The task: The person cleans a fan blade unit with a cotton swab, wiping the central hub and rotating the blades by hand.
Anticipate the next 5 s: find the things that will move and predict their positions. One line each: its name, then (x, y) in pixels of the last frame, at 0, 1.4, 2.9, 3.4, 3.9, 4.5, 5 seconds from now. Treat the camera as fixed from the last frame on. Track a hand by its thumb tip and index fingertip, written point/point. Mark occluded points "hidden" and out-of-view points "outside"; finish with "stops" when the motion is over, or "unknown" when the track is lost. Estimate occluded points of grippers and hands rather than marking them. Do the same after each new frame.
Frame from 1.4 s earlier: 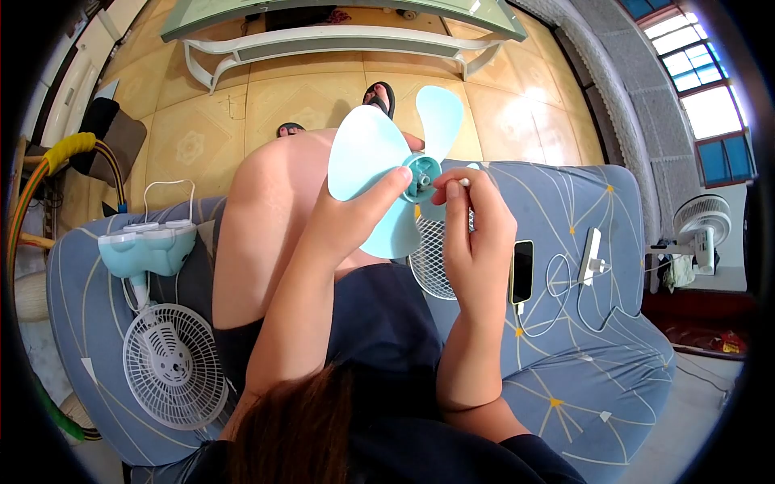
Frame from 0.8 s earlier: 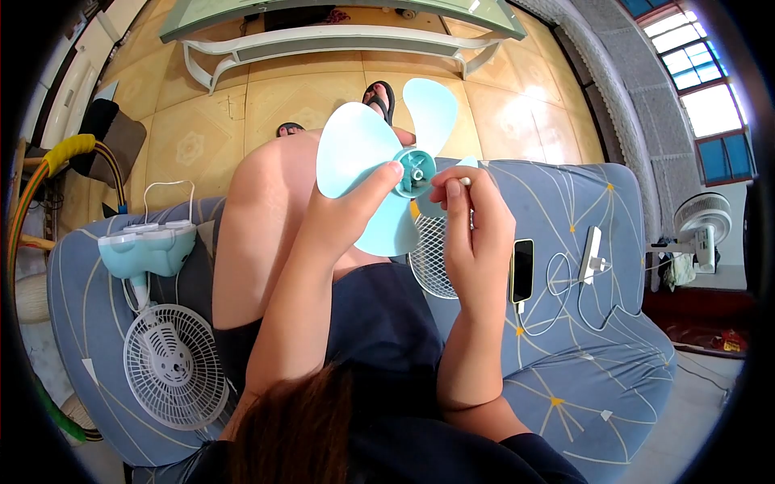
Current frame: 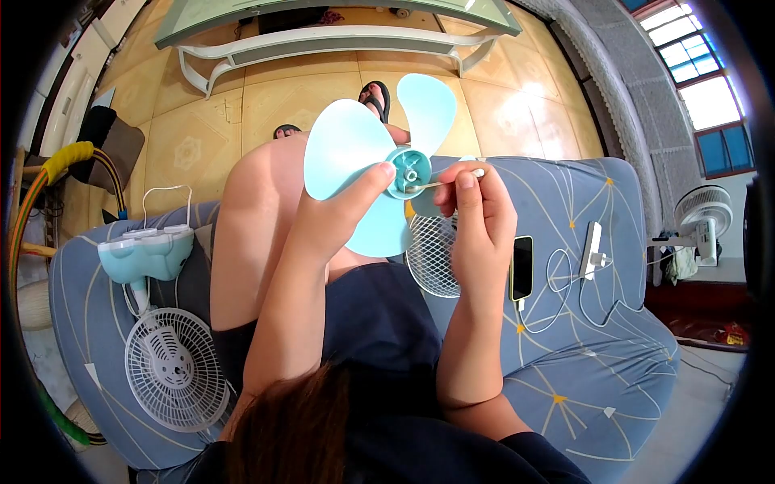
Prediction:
light blue fan blade unit: (408, 173) (409, 176) (402, 167) (403, 161) (396, 157) (389, 152) (396, 156)
cotton swab: (446, 181) (442, 181) (433, 179) (430, 180) (419, 181) (431, 173) (423, 172)
left hand: (390, 164)/(388, 127) (392, 166)/(384, 126) (388, 161)/(377, 119) (381, 152)/(388, 132) (376, 149)/(380, 130) (373, 150)/(376, 128) (385, 155)/(384, 130)
right hand: (462, 172)/(442, 179) (451, 175)/(433, 180) (433, 182)/(428, 175) (436, 188)/(434, 179) (426, 189)/(422, 177) (435, 188)/(433, 175) (427, 188)/(427, 174)

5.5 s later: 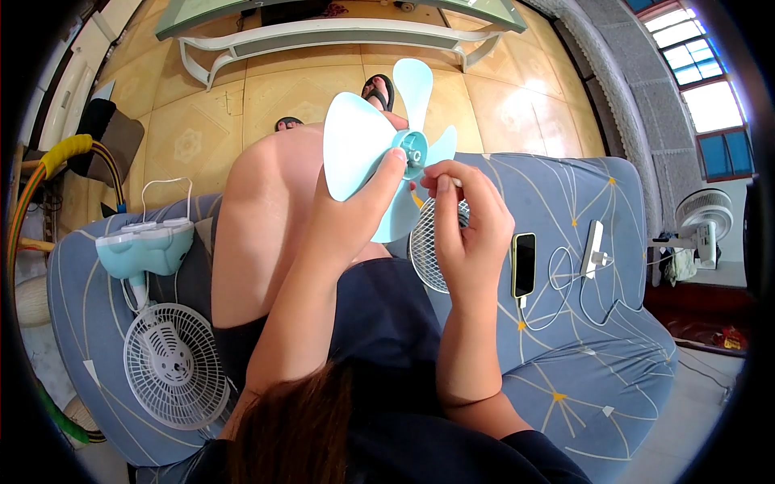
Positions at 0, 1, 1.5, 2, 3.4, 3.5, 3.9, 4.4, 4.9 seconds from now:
light blue fan blade unit: (409, 155) (414, 157) (410, 158) (404, 148) (408, 153) (402, 150) (410, 157) (415, 162) (421, 167)
cotton swab: (435, 173) (439, 173) (438, 175) (434, 169) (440, 170) (447, 172) (446, 174) (464, 186) (453, 184)
left hand: (395, 151)/(399, 126) (399, 157)/(405, 130) (395, 152)/(400, 127) (386, 141)/(391, 120) (394, 147)/(395, 122) (391, 144)/(391, 120) (396, 156)/(398, 127) (399, 159)/(398, 125) (405, 164)/(403, 127)
right hand: (439, 180)/(436, 171) (439, 180)/(437, 170) (439, 181)/(434, 170) (443, 178)/(436, 167) (447, 181)/(444, 169) (453, 182)/(450, 171) (448, 182)/(444, 173) (473, 186)/(463, 184) (459, 182)/(448, 181)

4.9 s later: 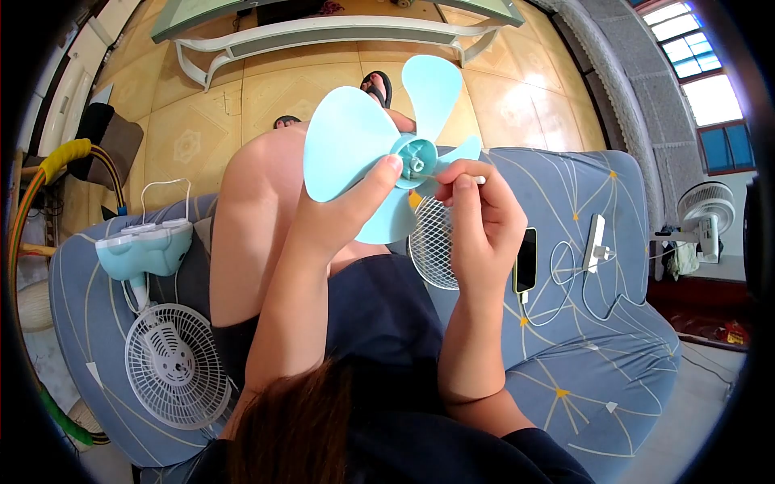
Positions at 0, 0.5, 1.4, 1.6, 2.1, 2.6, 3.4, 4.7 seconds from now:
cotton swab: (448, 178) (458, 174) (453, 174) (441, 175) (433, 182) (429, 179) stops
left hand: (397, 158)/(396, 121) (397, 158)/(399, 121) (389, 150)/(390, 116) (392, 154)/(393, 118) (390, 154)/(389, 122) (387, 154)/(387, 120) (391, 152)/(390, 122) (384, 151)/(384, 119)
right hand: (455, 176)/(443, 174) (470, 171)/(453, 170) (475, 168)/(452, 162) (446, 175)/(434, 165) (434, 184)/(431, 174) (429, 183)/(426, 173) stops

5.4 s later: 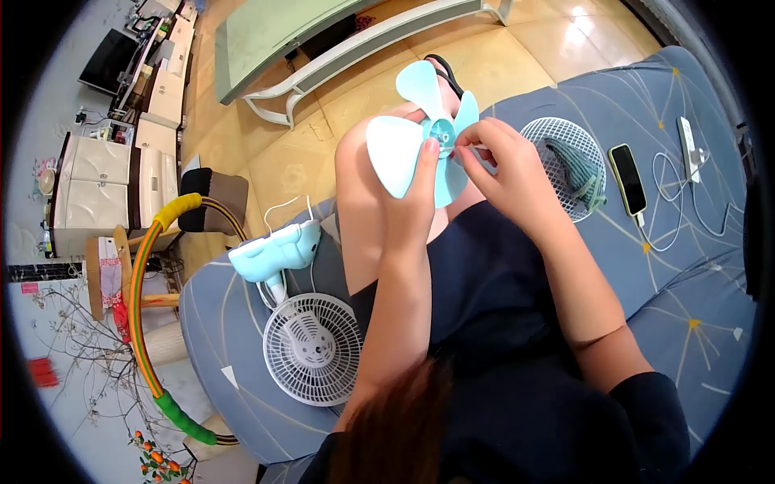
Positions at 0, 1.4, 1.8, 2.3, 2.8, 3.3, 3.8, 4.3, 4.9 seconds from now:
light blue fan blade unit: (441, 137) (456, 139) (454, 140) (456, 131) (472, 124) (475, 130) stops
cotton swab: (464, 148) (471, 152) (469, 147) (470, 146) (494, 134) (499, 136) (502, 138) (493, 135) (492, 137)
left hand: (437, 139)/(402, 114) (445, 136)/(428, 104) (438, 138)/(424, 107) (422, 141)/(404, 104) (438, 147)/(408, 110) (468, 157)/(446, 127) stops
right hand: (462, 153)/(468, 145) (470, 154)/(480, 153) (468, 149)/(483, 154) (471, 151)/(479, 156) (489, 132)/(493, 138) (493, 134)/(496, 137) (490, 135)/(501, 134) (493, 139)/(496, 132) (497, 142)/(492, 132)

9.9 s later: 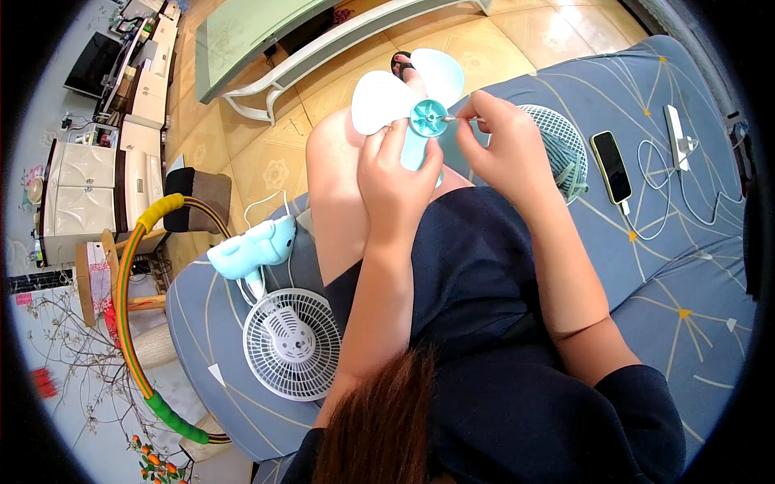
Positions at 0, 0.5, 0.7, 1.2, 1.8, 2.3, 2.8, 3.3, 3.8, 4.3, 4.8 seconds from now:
right hand: (461, 123)/(469, 120) (449, 122)/(465, 126) (452, 123)/(467, 124) (449, 127)/(463, 126) (452, 122)/(468, 120) (452, 121)/(464, 117) (453, 120)/(463, 118) (456, 128)/(462, 125) (449, 131)/(455, 127) (457, 124)/(466, 123) (450, 125)/(464, 132)

